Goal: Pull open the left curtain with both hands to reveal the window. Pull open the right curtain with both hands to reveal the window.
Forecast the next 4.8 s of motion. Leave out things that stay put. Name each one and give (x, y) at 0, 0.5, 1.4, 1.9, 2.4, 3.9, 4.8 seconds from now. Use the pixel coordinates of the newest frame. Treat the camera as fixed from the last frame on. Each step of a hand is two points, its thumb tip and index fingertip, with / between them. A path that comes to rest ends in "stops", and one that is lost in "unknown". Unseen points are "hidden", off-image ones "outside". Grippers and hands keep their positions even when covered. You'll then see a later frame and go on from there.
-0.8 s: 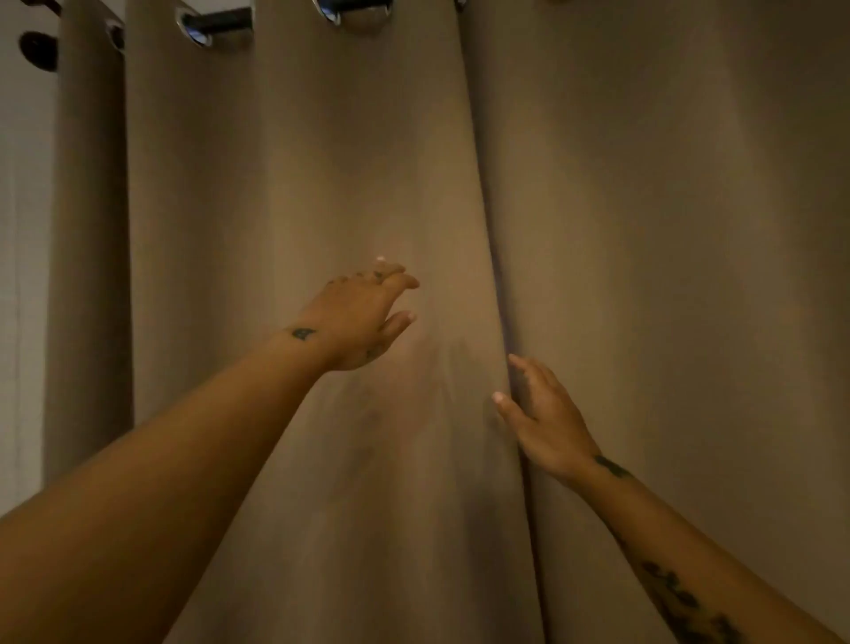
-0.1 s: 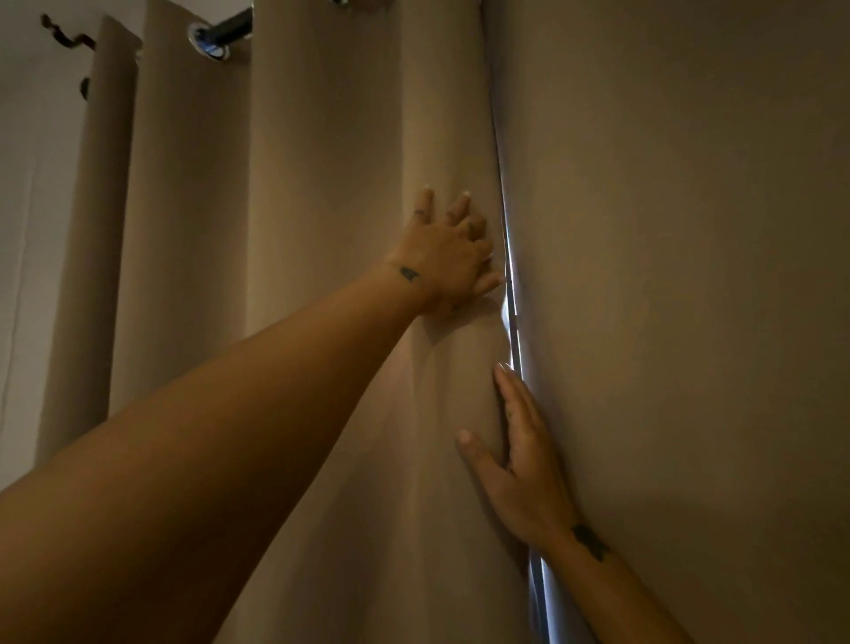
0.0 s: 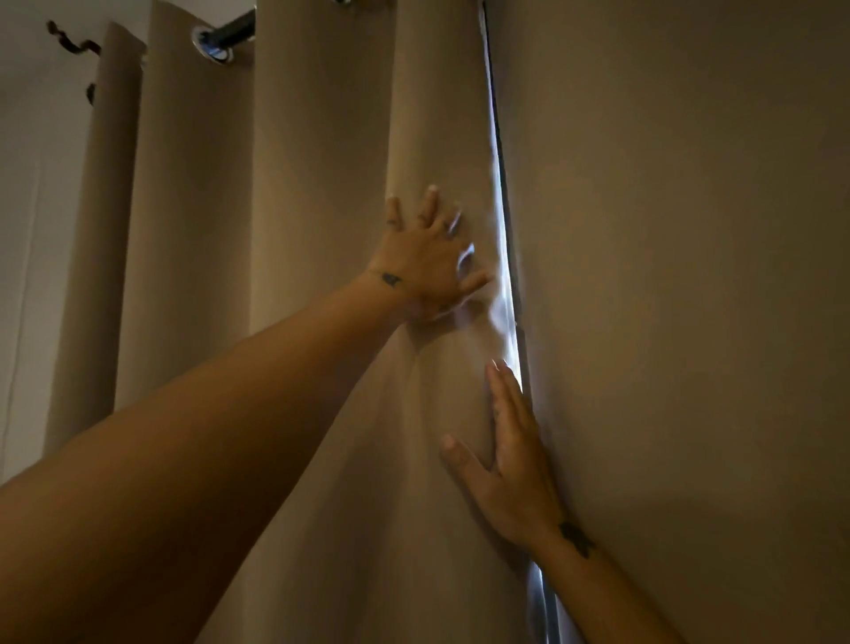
beige grommet curtain panel: (292, 319) (281, 286) (290, 284) (239, 286) (178, 291) (139, 352) hidden
left hand: (488, 271)/(473, 238) (397, 272)/(401, 233) (418, 294)/(421, 255) (315, 302)/(320, 258) (229, 309)/(236, 270) (141, 351)/(151, 312) (355, 399)/(339, 354)
right hand: (442, 436)/(489, 357) (345, 427)/(415, 359) (372, 401)/(413, 344) unknown

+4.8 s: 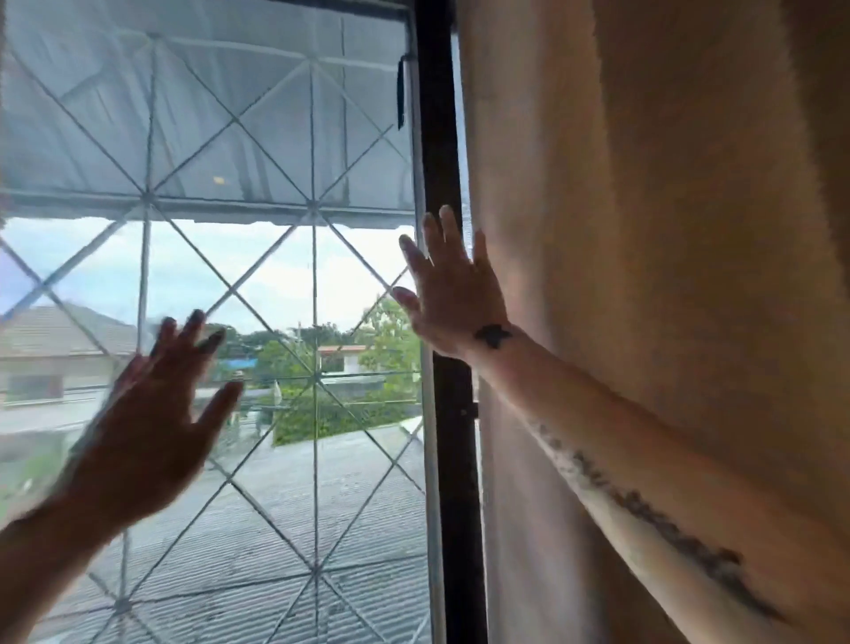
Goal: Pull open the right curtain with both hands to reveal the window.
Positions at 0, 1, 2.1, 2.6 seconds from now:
beige grommet curtain panel: (664, 319) outside outside outside
left hand: (253, 387)/(219, 321) outside/(757, 458) outside outside
right hand: (394, 281)/(406, 225) (681, 326)/(673, 248) outside outside

